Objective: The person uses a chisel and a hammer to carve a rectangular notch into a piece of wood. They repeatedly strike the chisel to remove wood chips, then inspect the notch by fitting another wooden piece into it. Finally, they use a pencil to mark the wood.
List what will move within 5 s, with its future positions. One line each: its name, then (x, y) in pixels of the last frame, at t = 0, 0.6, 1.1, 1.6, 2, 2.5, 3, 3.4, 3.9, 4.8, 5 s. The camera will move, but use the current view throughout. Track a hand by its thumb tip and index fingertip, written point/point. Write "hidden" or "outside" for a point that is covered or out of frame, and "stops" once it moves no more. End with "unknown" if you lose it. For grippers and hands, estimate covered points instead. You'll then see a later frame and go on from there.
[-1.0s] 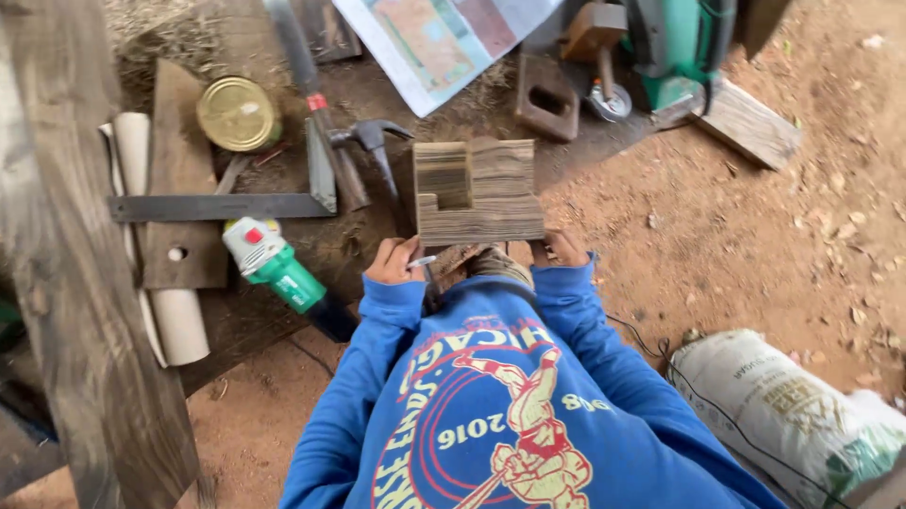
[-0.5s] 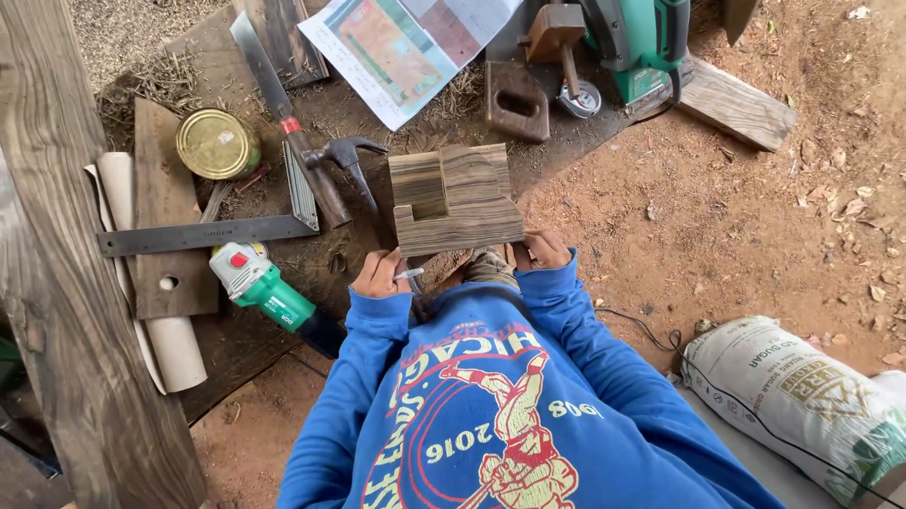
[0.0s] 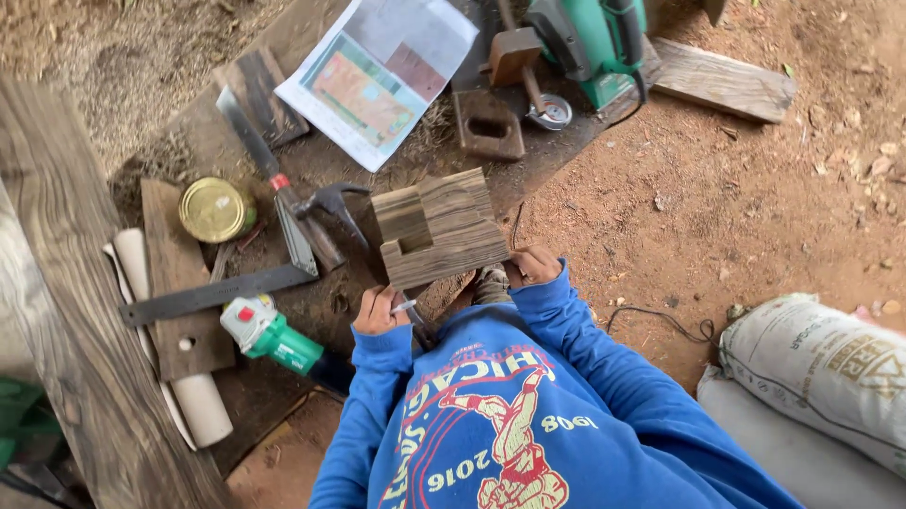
white and gray marking pen: (403, 307) (368, 230) (526, 201) (519, 195) (514, 190) (520, 191) (508, 175) (484, 157) (442, 151) (430, 152) (430, 150)
left hand: (398, 294)/(396, 283) (391, 220)/(388, 220) (532, 212)/(530, 208) (527, 207)/(524, 203) (521, 201)/(521, 197) (520, 199)/(520, 193) (513, 188)/(511, 187) (494, 172)/(493, 171) (456, 158)/(456, 160) (444, 157)/(442, 152) (442, 156)/(442, 150)
right hand: (506, 262)/(508, 258) (487, 260)/(501, 244) (472, 283)/(492, 255) (473, 283)/(488, 253) (480, 279)/(491, 249) (483, 280)/(495, 250) (486, 283)/(498, 253) (493, 281)/(503, 253) (491, 286)/(501, 255) (497, 300)/(498, 268) (496, 302)/(497, 268)

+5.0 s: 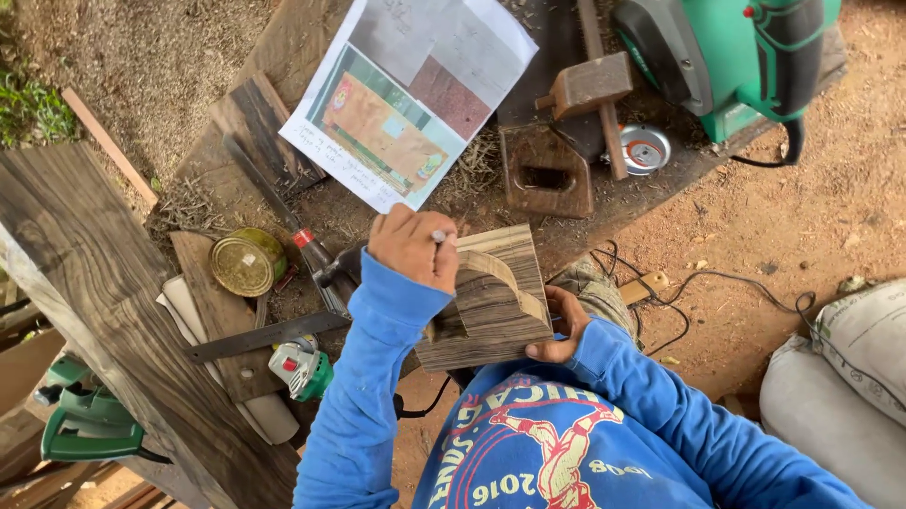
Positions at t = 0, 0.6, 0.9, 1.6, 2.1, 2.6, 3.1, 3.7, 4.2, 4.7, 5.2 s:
white and gray marking pen: (440, 238) (554, 286) (588, 314) (403, 338) (409, 374) (428, 333) (437, 335) (472, 348) (393, 328) (406, 353) (434, 355)
left hand: (458, 242)/(456, 239) (552, 291)/(552, 284) (572, 316)/(576, 301) (420, 327)/(422, 320) (420, 359)/(413, 363) (441, 329)/(436, 336) (442, 335)/(438, 340) (460, 342)/(454, 337) (404, 325)/(401, 330) (414, 346)/(405, 341) (445, 347)/(435, 342)
right hand: (533, 349)/(540, 286) (532, 347)/(544, 282) (531, 347)/(542, 283) (546, 332)/(559, 272) (574, 310)/(590, 254) (565, 317)/(580, 259) (557, 322)/(568, 262) (557, 325)/(571, 260) (558, 325)/(570, 260) (566, 320)/(576, 257) (574, 308)/(589, 248)

